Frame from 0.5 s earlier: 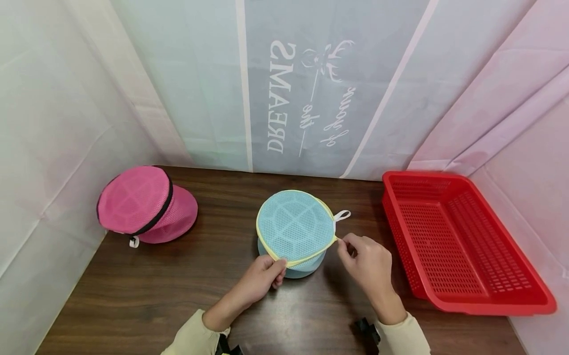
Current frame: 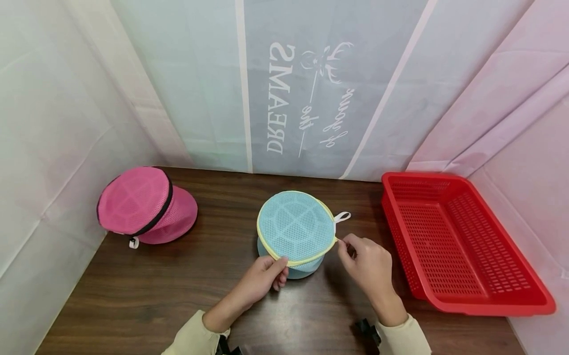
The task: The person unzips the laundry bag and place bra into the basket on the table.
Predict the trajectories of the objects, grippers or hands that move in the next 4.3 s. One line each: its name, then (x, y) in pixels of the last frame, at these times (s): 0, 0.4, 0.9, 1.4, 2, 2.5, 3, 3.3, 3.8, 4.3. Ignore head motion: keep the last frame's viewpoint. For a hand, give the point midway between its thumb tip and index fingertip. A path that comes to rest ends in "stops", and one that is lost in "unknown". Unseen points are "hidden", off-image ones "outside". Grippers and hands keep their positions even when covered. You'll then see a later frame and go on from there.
left hand: (291, 271) (291, 271) (278, 263) (259, 244) (259, 231) (261, 232) (265, 235) stops
right hand: (349, 248) (349, 248) (348, 247) (345, 241) (313, 235) (286, 237) (276, 246) (277, 244) (280, 244) (282, 247)

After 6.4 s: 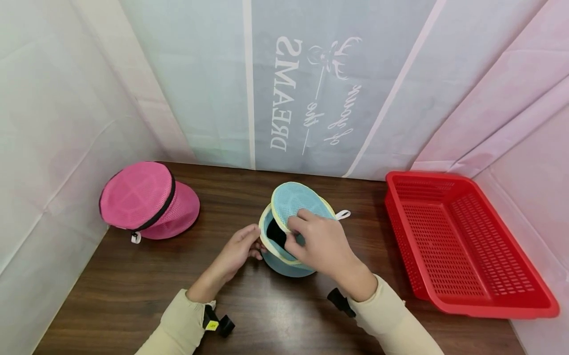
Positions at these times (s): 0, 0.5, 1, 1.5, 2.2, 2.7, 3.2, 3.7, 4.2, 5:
left hand: (266, 237) (262, 237) (258, 234) (254, 235) (252, 235) (253, 237) (255, 239) stops
right hand: (300, 238) (321, 226) (347, 215) (376, 211) (397, 227) (398, 246) (393, 259) (385, 266) (377, 273) (374, 277)

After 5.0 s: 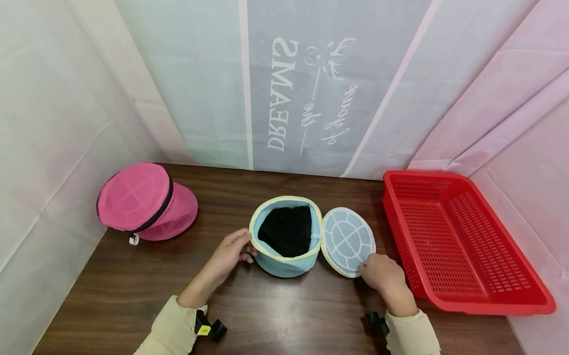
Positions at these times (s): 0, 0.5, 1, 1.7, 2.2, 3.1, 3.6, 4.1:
right hand: (373, 276) (372, 267) (361, 245) (330, 222) (314, 217) (294, 216) (298, 225) (301, 226)

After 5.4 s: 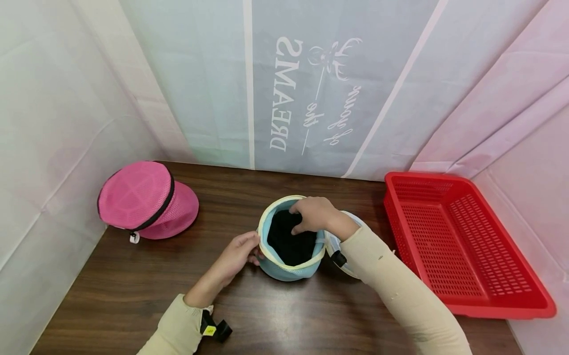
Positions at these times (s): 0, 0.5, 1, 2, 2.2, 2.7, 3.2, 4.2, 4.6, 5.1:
black bra: (291, 238) (291, 236) (291, 238) (293, 241) (294, 240) (294, 239) (295, 240) (298, 230) (299, 228) (303, 223)
right hand: (294, 224) (294, 223) (295, 228) (301, 233) (300, 232) (300, 230) (304, 228) (313, 214) (318, 211) (325, 205)

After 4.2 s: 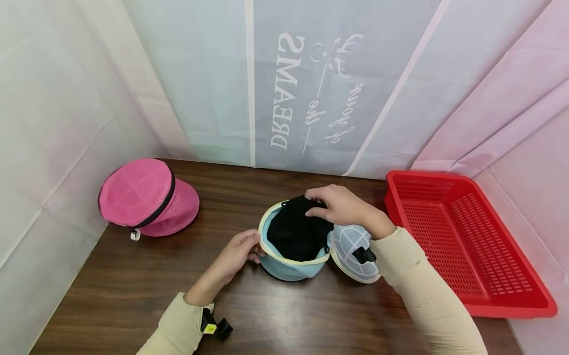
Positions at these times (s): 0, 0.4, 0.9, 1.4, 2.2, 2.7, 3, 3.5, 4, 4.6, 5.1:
black bra: (299, 229) (300, 227) (304, 221) (306, 216) (308, 209) (303, 227) (301, 233) (300, 236) (304, 231) (300, 225) (300, 223)
right hand: (314, 213) (319, 209) (326, 203) (329, 200) (328, 192) (324, 208) (324, 217) (322, 225) (322, 216) (319, 200) (316, 205)

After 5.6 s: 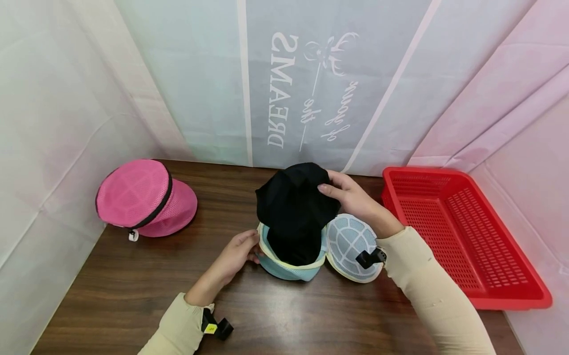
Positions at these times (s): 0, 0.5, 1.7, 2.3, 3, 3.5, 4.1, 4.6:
black bra: (297, 207) (299, 210) (296, 240) (299, 244) (297, 235) (299, 236) (307, 225) (320, 205)
right hand: (319, 187) (316, 184) (308, 220) (307, 226) (312, 217) (309, 218) (318, 207) (338, 190)

